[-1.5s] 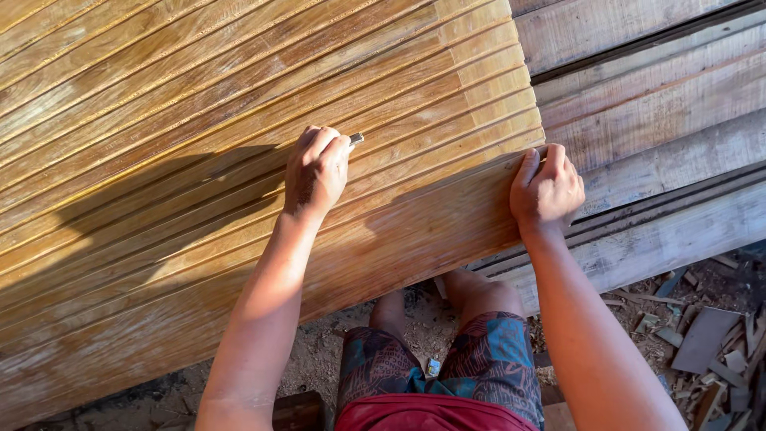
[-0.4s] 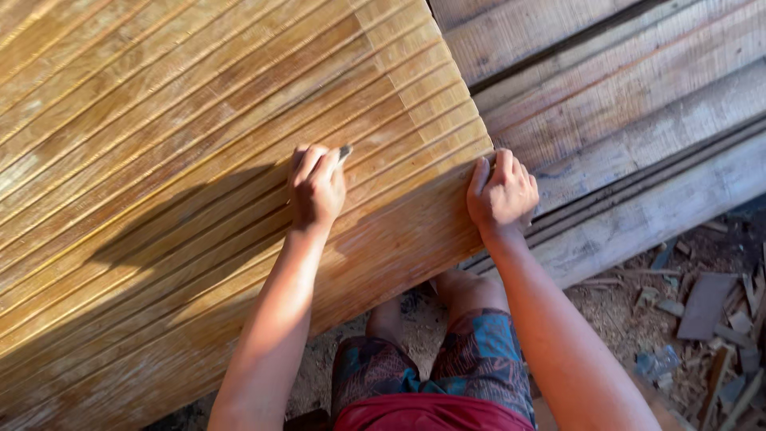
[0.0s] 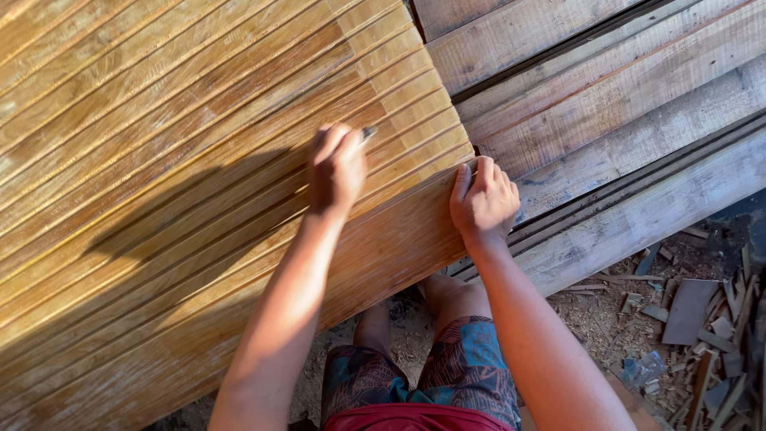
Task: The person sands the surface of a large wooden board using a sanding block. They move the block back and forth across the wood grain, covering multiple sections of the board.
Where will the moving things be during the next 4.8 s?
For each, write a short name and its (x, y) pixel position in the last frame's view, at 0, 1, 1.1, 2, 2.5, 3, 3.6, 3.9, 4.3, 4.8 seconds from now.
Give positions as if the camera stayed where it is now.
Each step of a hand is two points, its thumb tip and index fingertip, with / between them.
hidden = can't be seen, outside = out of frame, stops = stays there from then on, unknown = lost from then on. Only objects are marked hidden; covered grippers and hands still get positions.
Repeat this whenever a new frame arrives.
folded gray sandpaper block: (365, 134) (310, 161) (234, 208) (233, 187) (279, 160) (311, 134) (400, 81) (364, 109) (125, 255) (194, 230)
left hand: (359, 137)/(360, 144) (302, 163)/(305, 178) (242, 200)/(243, 206) (229, 191)/(228, 192) (277, 154)/(280, 158) (311, 132)/(310, 140) (394, 80)/(397, 90) (356, 117)/(357, 121) (126, 251)/(122, 255) (193, 234)/(191, 240)
right hand: (464, 164)/(475, 163) (456, 163)/(468, 166) (455, 164)/(466, 166) (457, 161)/(469, 163) (453, 161)/(464, 162) (456, 160)/(466, 161) (456, 164)/(467, 165) (451, 165)/(465, 166) (445, 170)/(458, 166) (401, 197)/(415, 193)

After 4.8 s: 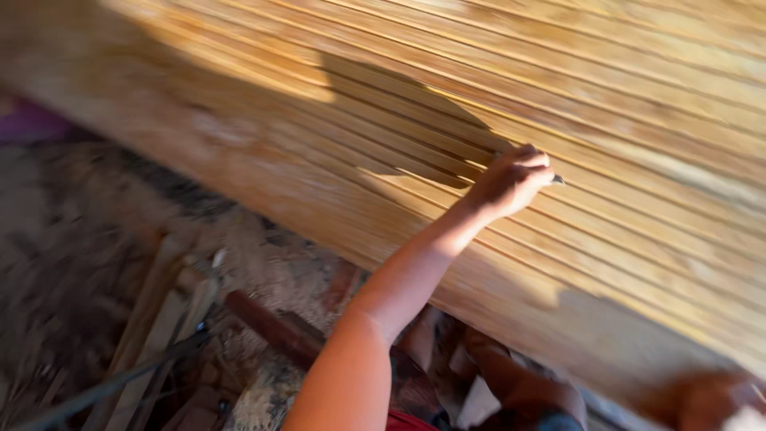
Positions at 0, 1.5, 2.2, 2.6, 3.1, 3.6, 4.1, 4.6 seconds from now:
folded gray sandpaper block: (554, 180) (582, 206) (555, 273) (614, 342) (656, 407) (544, 285) (540, 202) (546, 211)
left hand: (546, 179)/(543, 182) (574, 209)/(582, 207) (549, 273)/(557, 272) (619, 301)/(615, 318) (658, 374)/(649, 380) (560, 276)/(552, 277) (541, 201)/(535, 201) (542, 207)/(536, 210)
right hand: (694, 345)/(701, 354) (755, 425)/outside (741, 420)/(737, 430) (726, 425)/outside (726, 419)/(726, 428) (723, 421)/(721, 428) (729, 421)/(731, 425) (728, 424)/(725, 428)

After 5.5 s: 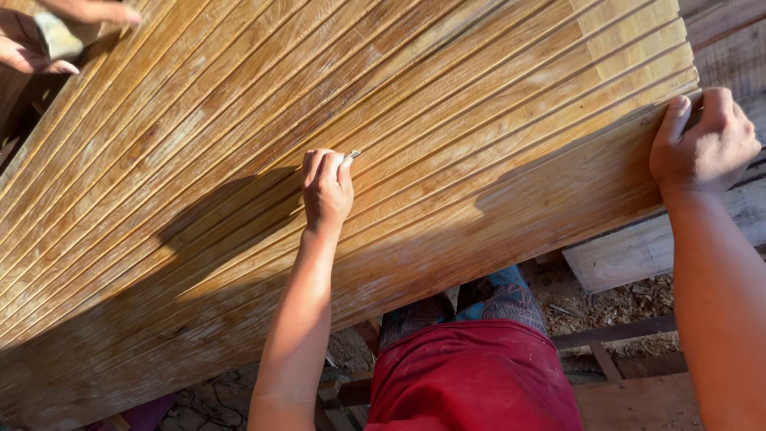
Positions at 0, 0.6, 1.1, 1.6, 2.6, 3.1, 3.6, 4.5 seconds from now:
folded gray sandpaper block: (351, 157) (322, 168) (351, 145) (369, 131) (274, 157) (330, 151) (300, 177) (339, 169)
left hand: (344, 160)/(340, 164) (329, 162)/(327, 167) (348, 149)/(346, 155) (362, 138)/(360, 143) (274, 157)/(273, 160) (346, 141)/(337, 134) (359, 147)/(358, 153) (337, 177)/(341, 141)
right hand: (691, 113)/(697, 117) (689, 118)/(696, 125) (690, 115)/(696, 121) (691, 116)/(700, 122) (700, 113)/(709, 118) (698, 119)/(704, 121) (703, 115)/(707, 122) (713, 115)/(719, 124)

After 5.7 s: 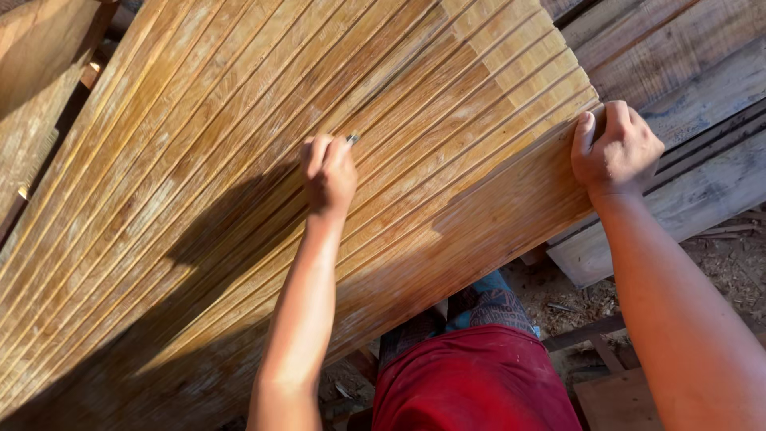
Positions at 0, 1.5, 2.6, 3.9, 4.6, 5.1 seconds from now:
folded gray sandpaper block: (348, 141) (376, 138) (499, 31) (309, 160) (233, 252) (255, 218)
left hand: (348, 137)/(348, 145) (377, 130)/(375, 132) (497, 31)/(498, 39) (231, 281)/(203, 276) (202, 341)/(185, 356) (200, 335)/(179, 351)
right hand: (589, 117)/(603, 123) (605, 116)/(620, 119) (603, 123)/(619, 124) (410, 172)/(404, 141) (221, 270)/(210, 273) (246, 233)/(230, 237)

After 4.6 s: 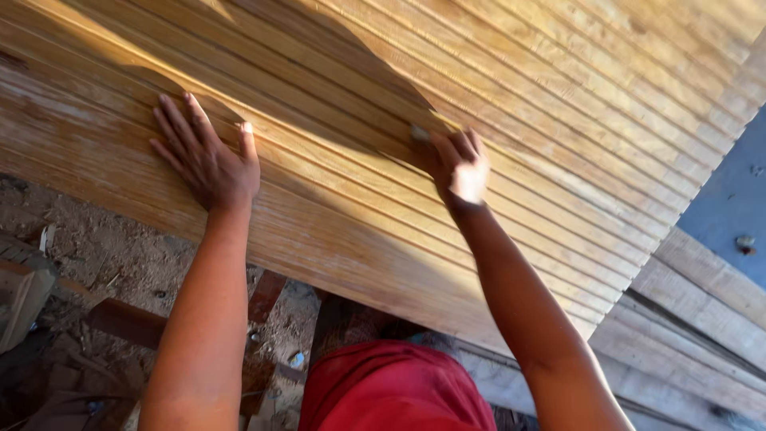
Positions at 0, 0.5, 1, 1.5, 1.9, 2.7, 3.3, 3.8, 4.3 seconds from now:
folded gray sandpaper block: (425, 135) (477, 151) (519, 163) (345, 56) (408, 103) (541, 166) (447, 102) (496, 135) (497, 136)
left hand: (244, 120)/(178, 91) (251, 112)/(184, 78) (253, 104)/(189, 69) (261, 106)/(196, 69) (259, 112)/(197, 79) (283, 108)/(220, 80) (383, 93)/(328, 51) (380, 98)/(328, 55) (381, 103)/(330, 58)
right hand: (429, 146)/(428, 139) (488, 165)/(487, 154) (525, 158)/(527, 153) (361, 65)/(363, 64) (415, 104)/(414, 104) (557, 173)/(558, 169) (464, 106)/(462, 96) (516, 131)/(517, 143) (508, 128)/(505, 133)

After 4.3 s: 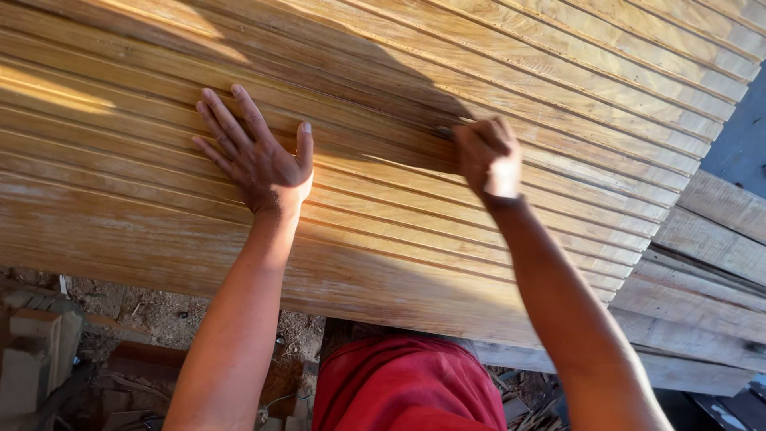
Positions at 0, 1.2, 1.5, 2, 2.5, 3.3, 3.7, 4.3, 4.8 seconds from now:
folded gray sandpaper block: (446, 133) (500, 141) (492, 139) (502, 131) (589, 152) (685, 164) (501, 113) (383, 94) (462, 125)
left hand: (306, 127)/(232, 91) (298, 119)/(230, 87) (306, 118)/(238, 89) (307, 121)/(241, 96) (543, 179)/(529, 116) (543, 183)/(521, 123) (513, 168)/(496, 118) (331, 120)/(269, 80) (323, 122)/(260, 78)
right hand: (453, 127)/(451, 134) (505, 144)/(512, 150) (509, 147)/(514, 138) (519, 157)/(521, 138) (613, 175)/(620, 160) (702, 167)/(703, 161) (520, 137)/(521, 118) (402, 115)/(402, 106) (475, 131)/(471, 129)

